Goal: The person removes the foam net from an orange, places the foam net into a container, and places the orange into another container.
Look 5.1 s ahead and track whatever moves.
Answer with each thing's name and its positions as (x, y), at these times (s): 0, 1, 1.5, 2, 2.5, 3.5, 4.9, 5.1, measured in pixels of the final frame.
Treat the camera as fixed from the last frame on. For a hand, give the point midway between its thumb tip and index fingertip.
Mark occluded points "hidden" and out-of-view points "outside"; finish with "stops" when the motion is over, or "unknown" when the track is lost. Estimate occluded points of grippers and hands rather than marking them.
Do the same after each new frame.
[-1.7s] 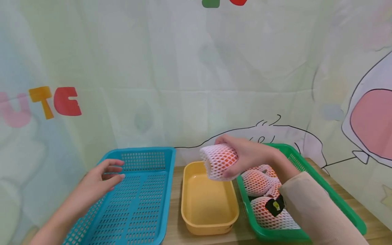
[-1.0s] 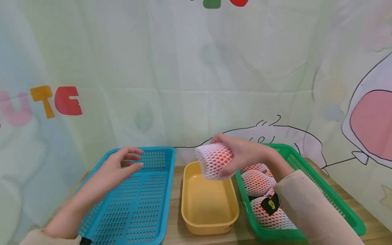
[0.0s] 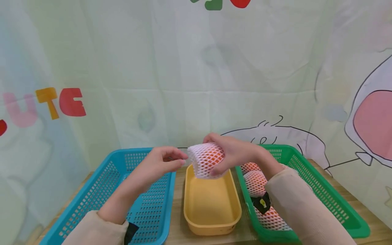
orange: (209, 160) (203, 157) (195, 156) (191, 162) (184, 164) (167, 164) (149, 166) (151, 172)
white foam net: (206, 161) (200, 158) (194, 156) (195, 161) (194, 162) (196, 165) (204, 183) (205, 185)
left hand: (180, 159) (190, 153) (184, 153) (180, 155) (175, 156) (161, 155) (140, 158) (143, 164)
right hand: (200, 158) (192, 158) (184, 156) (189, 158) (189, 158) (192, 163) (200, 179) (200, 181)

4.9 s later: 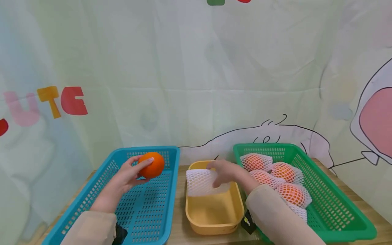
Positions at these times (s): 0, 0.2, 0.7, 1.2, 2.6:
orange: (151, 165) (153, 171) (157, 187) (158, 192) (157, 192)
white foam net: (206, 182) (207, 185) (209, 195) (209, 197) (211, 208)
left hand: (142, 157) (145, 163) (151, 178) (153, 182) (118, 173)
right hand: (202, 178) (203, 181) (204, 186) (202, 184) (235, 161)

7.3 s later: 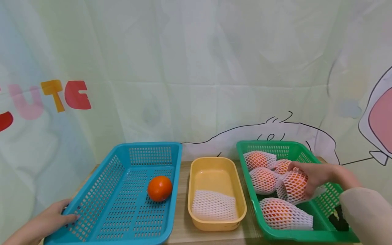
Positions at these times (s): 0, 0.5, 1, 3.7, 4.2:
orange: (296, 184) (298, 180) (297, 176) (276, 153) (271, 152)
white foam net: (295, 186) (296, 182) (293, 178) (272, 156) (267, 154)
right hand: (286, 183) (288, 178) (286, 176) (267, 155) (262, 154)

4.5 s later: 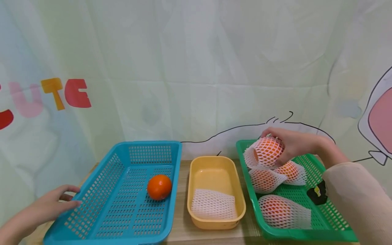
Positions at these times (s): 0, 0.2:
left hand: (77, 196) (80, 188)

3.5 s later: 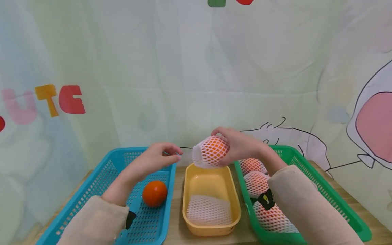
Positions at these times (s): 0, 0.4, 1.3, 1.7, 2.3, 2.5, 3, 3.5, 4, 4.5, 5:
orange: (214, 150) (210, 153) (197, 155) (194, 158) (188, 162) (178, 160) (159, 159) (146, 166) (140, 185) (140, 185) (138, 183)
white foam net: (210, 152) (206, 154) (197, 156) (196, 159) (200, 162) (205, 164) (205, 172) (203, 181) stops
left hand: (175, 155) (184, 153) (185, 153) (182, 154) (181, 156) (173, 155) (153, 152) (139, 161) (133, 178) (134, 178) (128, 170)
right hand: (208, 150) (202, 152) (190, 156) (191, 158) (201, 162) (206, 164) (206, 168) (202, 177) (202, 176) (199, 175) (202, 169)

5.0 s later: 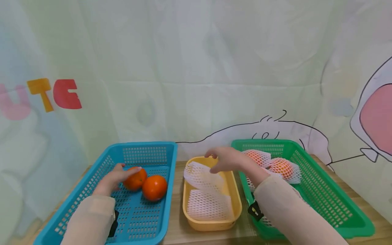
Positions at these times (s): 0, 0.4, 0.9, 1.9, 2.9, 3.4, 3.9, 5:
orange in white foam net: (254, 182) (254, 182) (254, 182) (254, 182) (257, 178) (257, 178) (259, 177) (264, 170)
left hand: (126, 166) (119, 160) (95, 154) unknown
right hand: (200, 164) (217, 155) (236, 154) (254, 167) (245, 178) (244, 178) (247, 175) (252, 169)

